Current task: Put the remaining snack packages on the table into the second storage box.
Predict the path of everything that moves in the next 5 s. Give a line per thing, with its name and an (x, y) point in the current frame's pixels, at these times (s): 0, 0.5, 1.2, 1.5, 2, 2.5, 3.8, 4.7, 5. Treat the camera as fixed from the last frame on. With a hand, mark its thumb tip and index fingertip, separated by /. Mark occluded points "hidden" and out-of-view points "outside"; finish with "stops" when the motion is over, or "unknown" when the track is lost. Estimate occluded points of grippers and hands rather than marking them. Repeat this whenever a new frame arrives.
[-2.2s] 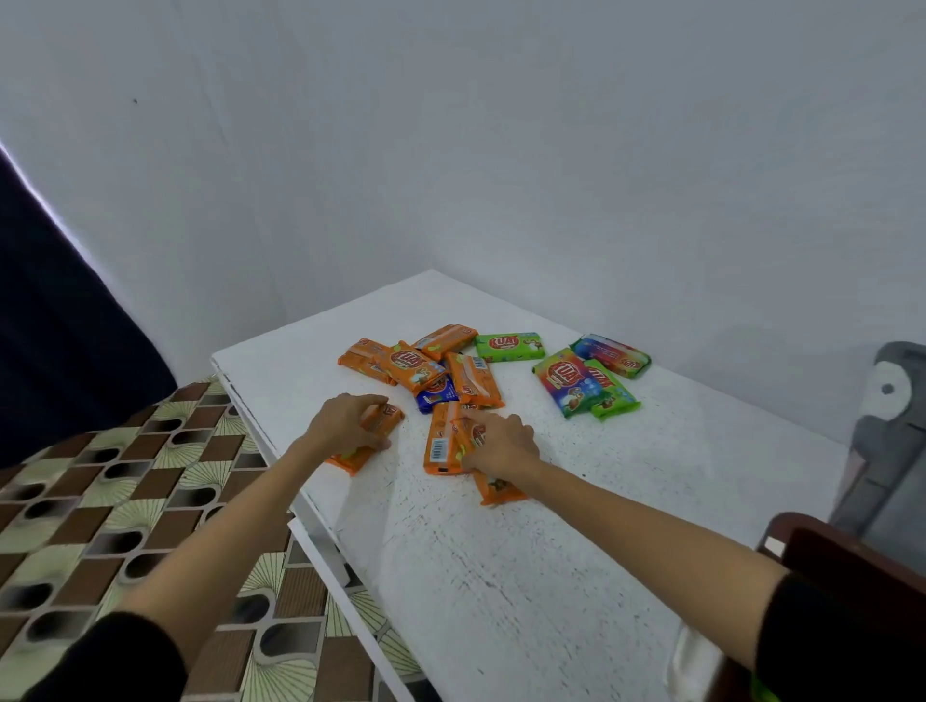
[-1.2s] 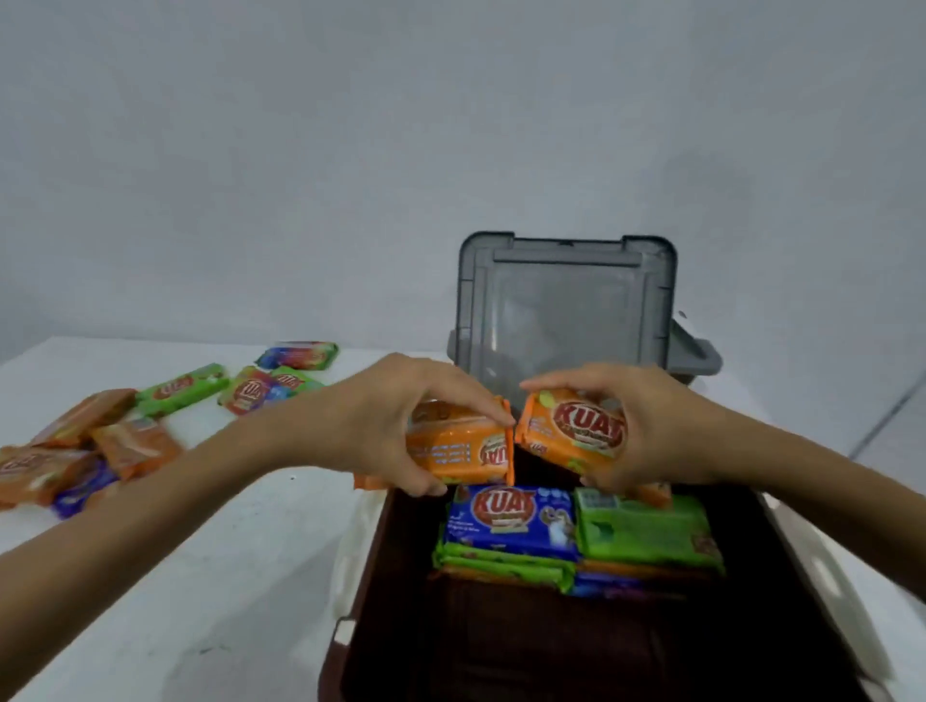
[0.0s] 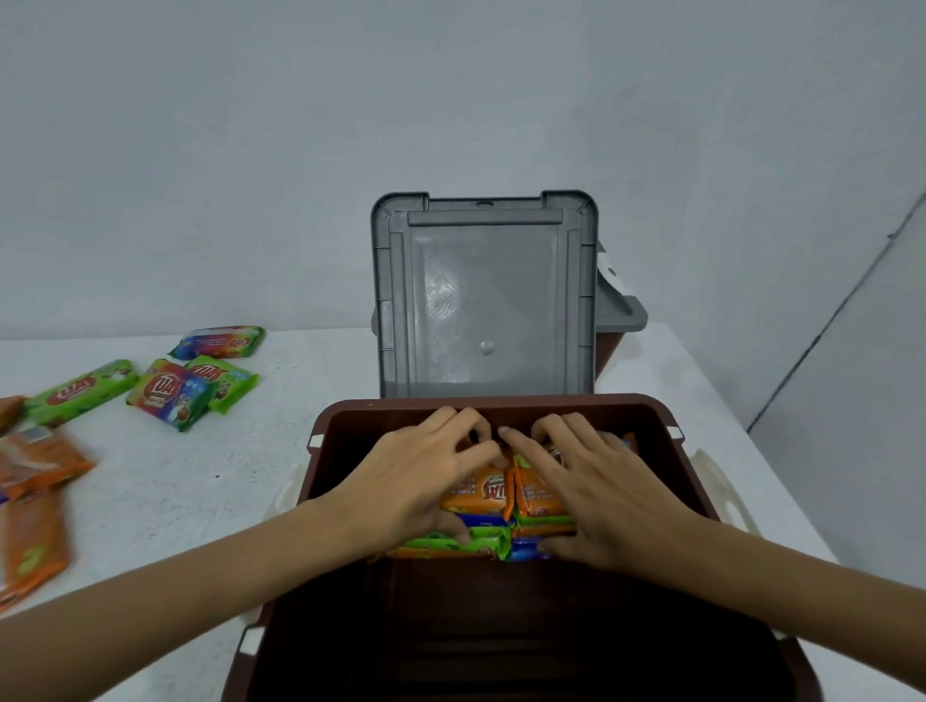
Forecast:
orange snack package: (469, 491) (461, 488) (453, 486) (454, 484) (450, 480) stops
orange snack package: (550, 489) (550, 488) (552, 485) (553, 482) (555, 476) (568, 467) stops
orange snack package: (32, 541) (32, 541) (32, 541) (32, 541) (32, 541) (32, 541) (60, 577) (281, 479) (434, 583)
rainbow snack package: (171, 392) (171, 392) (171, 392) (171, 392) (171, 392) (171, 392) (158, 440) (416, 398) (568, 545)
left hand: (473, 557)/(499, 461) (451, 592)/(490, 447) (491, 577)/(496, 441) (456, 522)/(511, 437) (439, 515)/(473, 439) (127, 377)/(137, 354) (95, 574)/(79, 501) (290, 533)/(373, 398) (423, 637)/(522, 540)
right hand: (537, 569)/(512, 434) (526, 563)/(538, 473) (546, 561)/(540, 465) (534, 528)/(508, 435) (508, 514)/(484, 434) (249, 388)/(221, 349) (149, 462)/(119, 423) (417, 453)/(363, 368) (580, 624)/(501, 502)

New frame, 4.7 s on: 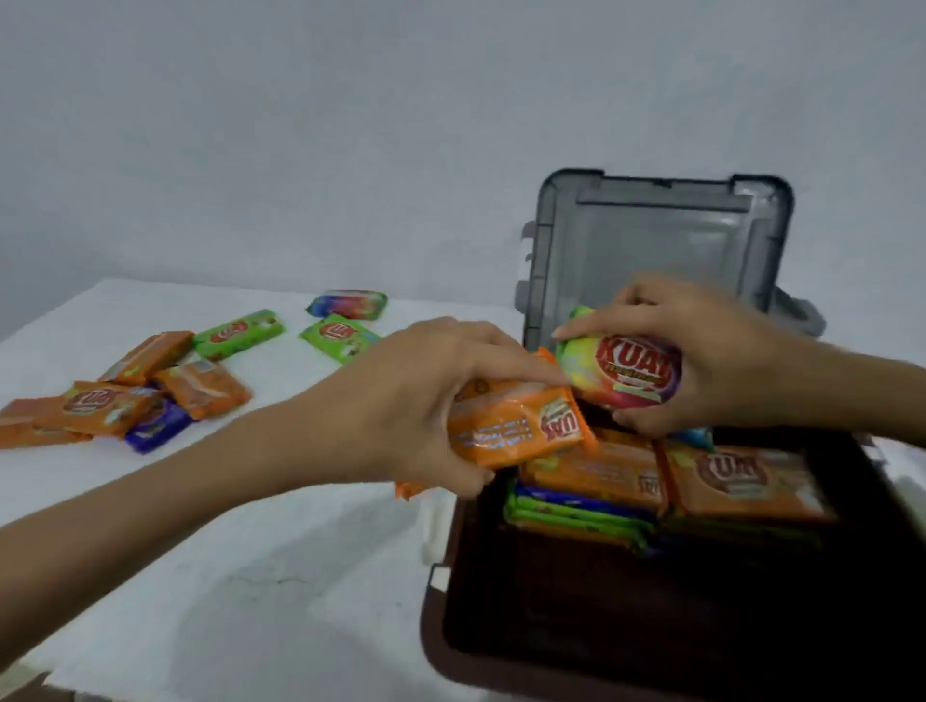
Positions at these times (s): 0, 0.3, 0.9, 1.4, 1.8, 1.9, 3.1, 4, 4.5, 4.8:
orange snack package: (499, 431) (625, 562) (603, 591) (609, 602) (588, 568) (588, 568) (588, 568) (588, 568) hidden hidden
green snack package: (237, 333) (237, 333) (237, 333) (237, 333) (237, 333) (237, 333) (257, 300) (583, 521) (609, 602) (619, 608)
green snack package: (340, 337) (340, 337) (340, 337) (340, 337) (340, 337) (340, 337) (334, 320) (703, 533) (704, 623) (706, 618)
rainbow snack package: (631, 371) (782, 549) (721, 612) (698, 611) (717, 576) (717, 576) (717, 576) (717, 576) hidden hidden
left hand: (495, 484)/(581, 365) (598, 611)/(711, 535) (590, 589)/(632, 556) (614, 587)/(621, 548) (595, 498)/(599, 488) (534, 413)/(537, 404) (275, 310)/(271, 273) (583, 571)/(631, 489) (556, 648)/(605, 575) (563, 638)/(605, 588)
right hand: (617, 428)/(545, 337) (786, 634)/(683, 493) (744, 645)/(673, 553) (679, 604)/(650, 541) (644, 501)/(603, 486) (564, 424)/(531, 407) (317, 332)/(310, 288) (721, 619)/(629, 456) outside/(687, 572) (771, 690)/(698, 593)

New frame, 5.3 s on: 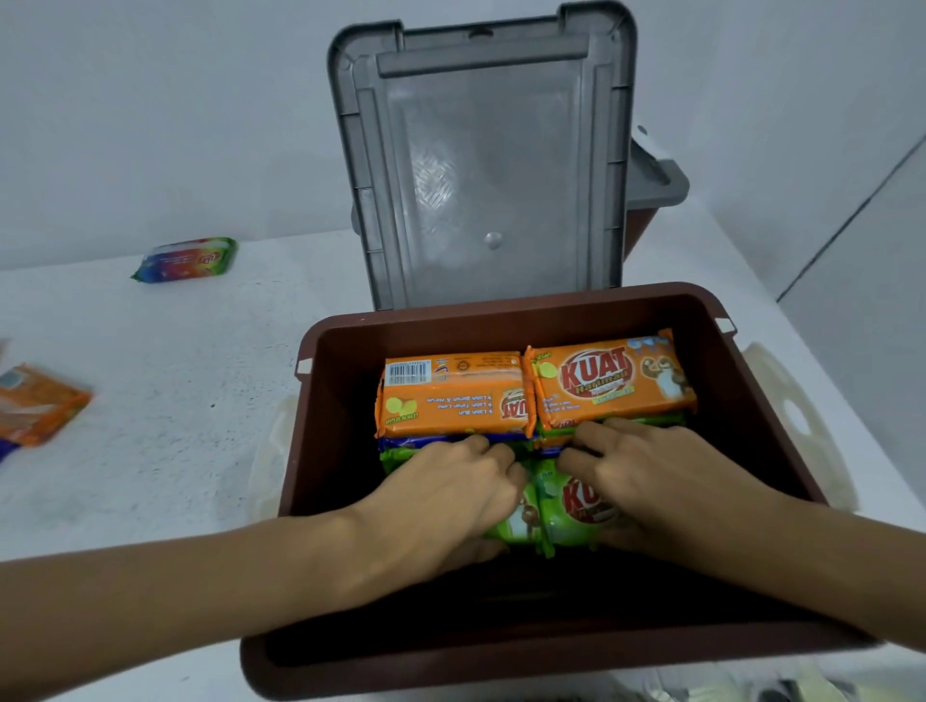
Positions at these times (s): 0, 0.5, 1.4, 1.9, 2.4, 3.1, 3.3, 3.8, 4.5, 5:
orange snack package: (38, 404) (38, 404) (57, 400) (90, 392) (59, 370) (298, 352) (423, 446) (477, 512) (485, 510) (452, 494)
green snack package: (506, 518) (460, 511) (460, 511) (460, 511) (460, 511) (460, 511) (460, 511) hidden hidden hidden
rainbow snack package: (185, 259) (185, 259) (175, 269) (179, 280) (169, 262) (472, 307) (585, 427) (594, 502) (581, 503) (598, 508)
left hand: (499, 550)/(500, 476) (522, 471)/(515, 436) (105, 384)/outside (124, 374)/(84, 324) (73, 361)/(51, 308) (314, 402)/(370, 277) (428, 512)/(509, 390) (447, 596)/(495, 485) (458, 569)/(485, 470) (453, 443)/(461, 410)
right hand: (615, 608)/(578, 500) (553, 529)/(531, 477) (141, 293)/(131, 244) (167, 295)/(138, 268) (140, 277)/(105, 230) (453, 378)/(374, 252) (576, 492)/(490, 363) (654, 596)/(578, 486) (603, 560)/(572, 475) (510, 460)/(535, 437)

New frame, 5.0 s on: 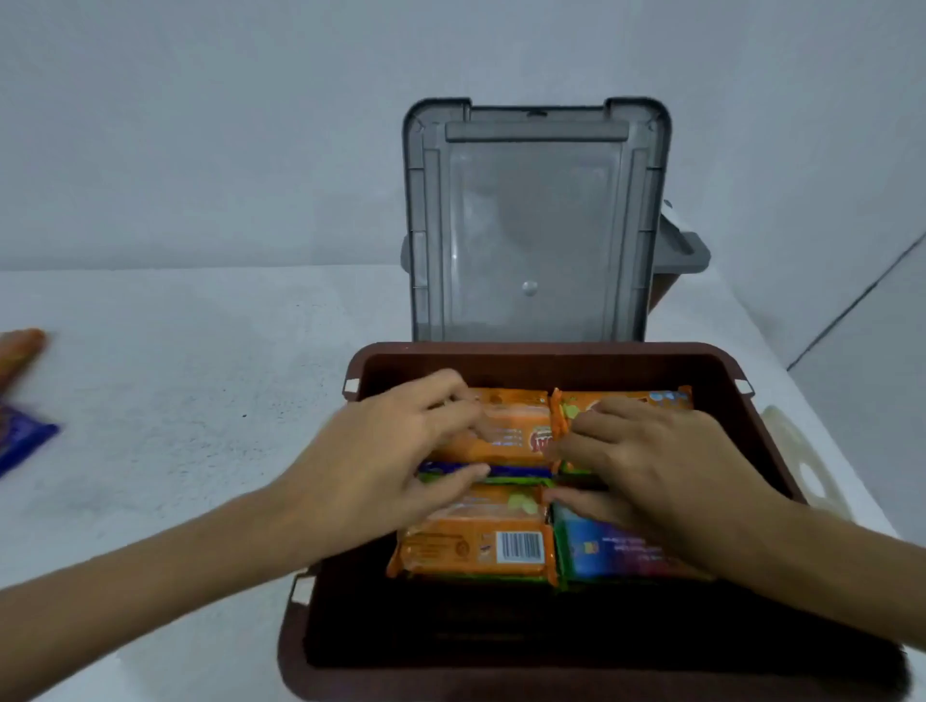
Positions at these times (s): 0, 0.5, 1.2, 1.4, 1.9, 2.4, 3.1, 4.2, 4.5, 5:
orange snack package: hidden hidden outside (0, 431) outside outside (444, 450) (500, 531) (468, 526) (468, 526)
blue snack package: (20, 437) (20, 437) (3, 444) (25, 436) (51, 445) (152, 325) (601, 458) (621, 537) (634, 553) (634, 553)
left hand: (490, 472)/(496, 444) outside outside outside outside outside (438, 533)/(515, 398) (515, 600)/(522, 502) (489, 435)/(484, 420) (11, 319)/(7, 286)
right hand: (539, 496)/(560, 478) (79, 370)/(79, 338) outside/(19, 412) outside/(39, 410) (39, 478)/(5, 422) (120, 356)/(62, 307) (593, 524)/(503, 393) (639, 655)/(581, 514) (535, 493)/(509, 423) (132, 333)/(81, 273)

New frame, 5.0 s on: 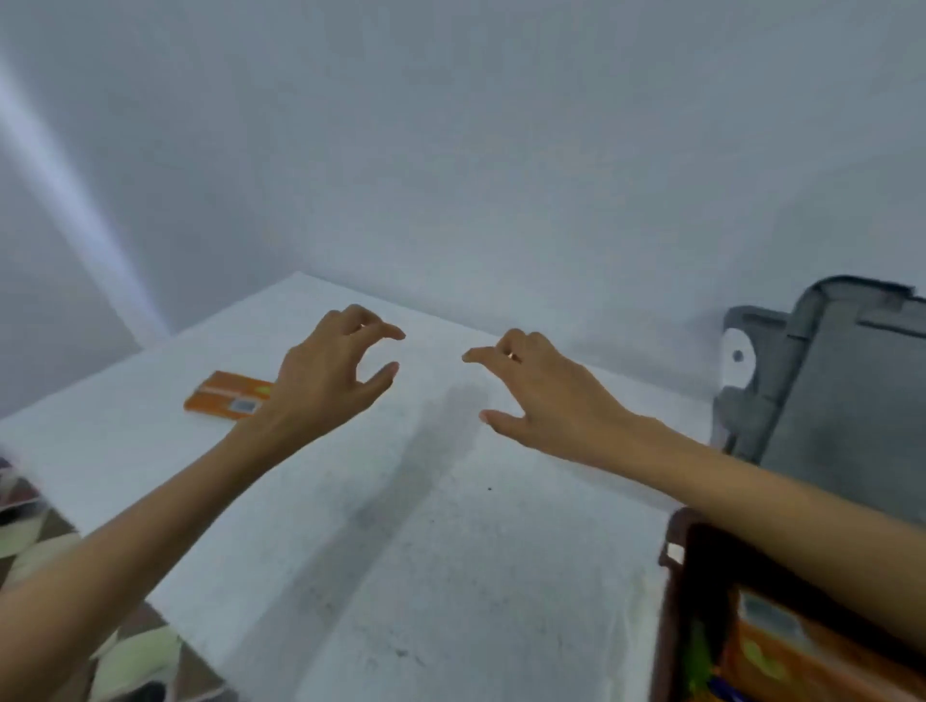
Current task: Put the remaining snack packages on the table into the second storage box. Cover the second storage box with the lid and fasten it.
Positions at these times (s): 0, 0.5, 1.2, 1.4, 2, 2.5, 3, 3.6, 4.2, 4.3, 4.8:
orange snack package: (231, 395) (230, 386) (235, 420) (244, 436) (539, 467) outside outside outside stops
orange snack package: (335, 362) (330, 364) (353, 373) (366, 397) (759, 531) outside outside outside stops
gray storage box lid: (854, 405) (854, 405) (854, 405) (854, 405) (854, 405) (854, 405) (854, 405) (854, 405) (854, 405) (854, 405) outside
left hand: (398, 357)/(402, 330) (281, 388)/(266, 376) (251, 411)/(238, 383) (255, 424)/(255, 391) (589, 516)/(642, 405) outside outside outside outside/(920, 230) outside outside
right hand: (476, 403)/(460, 341) (299, 390)/(302, 353) (331, 384)/(326, 354) (351, 402)/(339, 360) (744, 589)/(659, 429) outside outside outside outside outside outside

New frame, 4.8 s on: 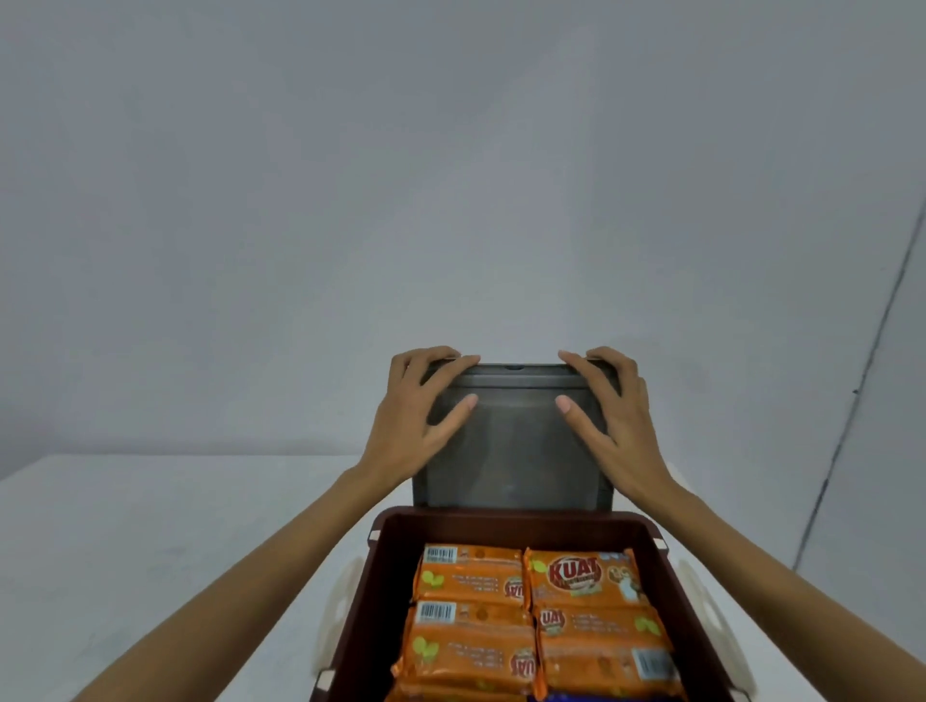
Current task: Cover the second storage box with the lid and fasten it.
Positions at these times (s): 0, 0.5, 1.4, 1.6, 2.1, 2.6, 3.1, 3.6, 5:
gray storage box lid: (512, 437) (504, 502) (491, 567) (467, 574) (450, 571) (474, 628) (462, 618) (481, 580) (523, 576)
left hand: (470, 392)/(472, 355) (432, 515)/(459, 482) (471, 632)/(493, 550) (464, 692)/(469, 583) (409, 542)/(388, 512) (445, 552)/(413, 488) outside/(532, 578) (458, 545)/(445, 477) (416, 514)/(387, 477)
right hand: (565, 397)/(561, 349) (569, 561)/(548, 483) (529, 546)/(540, 507) (513, 581)/(544, 508) (516, 592)/(534, 529) outside/(529, 573) (556, 523)/(548, 488) (588, 606)/(625, 622) (564, 448)/(575, 462)

